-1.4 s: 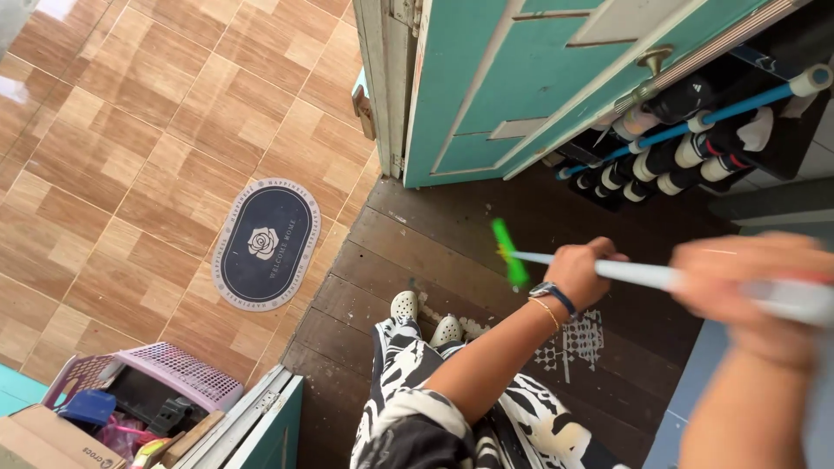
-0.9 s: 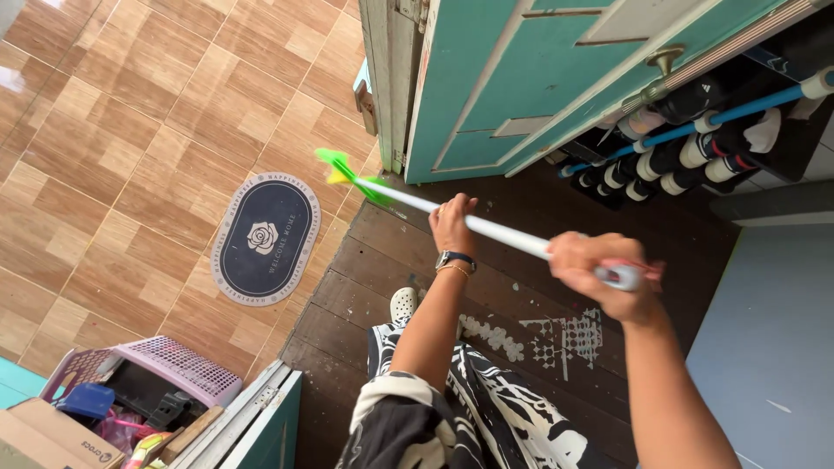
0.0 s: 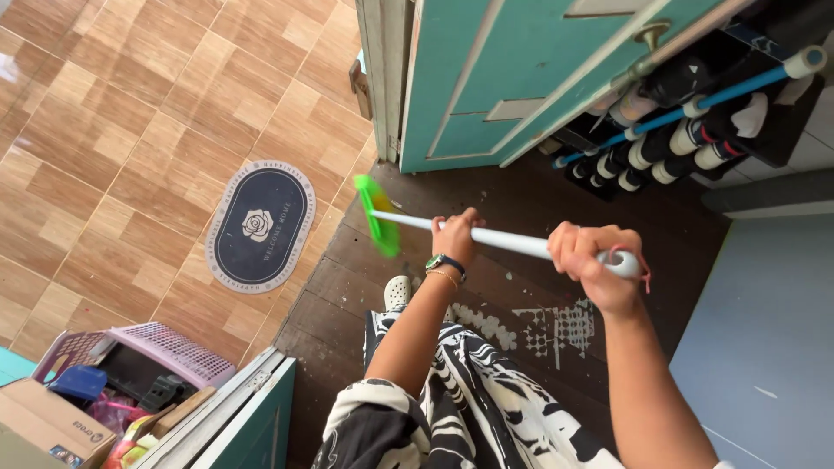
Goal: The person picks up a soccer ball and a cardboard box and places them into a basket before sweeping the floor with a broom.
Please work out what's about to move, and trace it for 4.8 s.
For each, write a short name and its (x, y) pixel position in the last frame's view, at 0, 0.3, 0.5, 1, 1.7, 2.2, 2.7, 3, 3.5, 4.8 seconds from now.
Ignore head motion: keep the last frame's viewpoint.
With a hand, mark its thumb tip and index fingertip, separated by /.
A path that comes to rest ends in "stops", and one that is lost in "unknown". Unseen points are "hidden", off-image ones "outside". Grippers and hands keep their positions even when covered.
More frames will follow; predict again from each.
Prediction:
broom with green head and white handle: (482, 236) (567, 271) (551, 300) (427, 251) (310, 237) (169, 269) (141, 267) (170, 287) (178, 273) (222, 201)
left hand: (476, 234)/(484, 228) (559, 267)/(564, 255) (548, 298)/(557, 284) (428, 229)/(425, 226) (343, 237)/(341, 225) (209, 256)/(207, 255) (198, 256)/(194, 257) (209, 270)/(213, 273) (209, 256)/(205, 254) (256, 195)/(256, 195)
right hand: (577, 270)/(592, 283) (640, 286)/(654, 299) (584, 312)/(607, 318) (538, 268)/(541, 283) (347, 193)/(323, 185) (162, 210)/(194, 224) (60, 203)/(89, 217) (113, 238)/(125, 247) (142, 210)/(145, 216) (192, 138)/(193, 140)

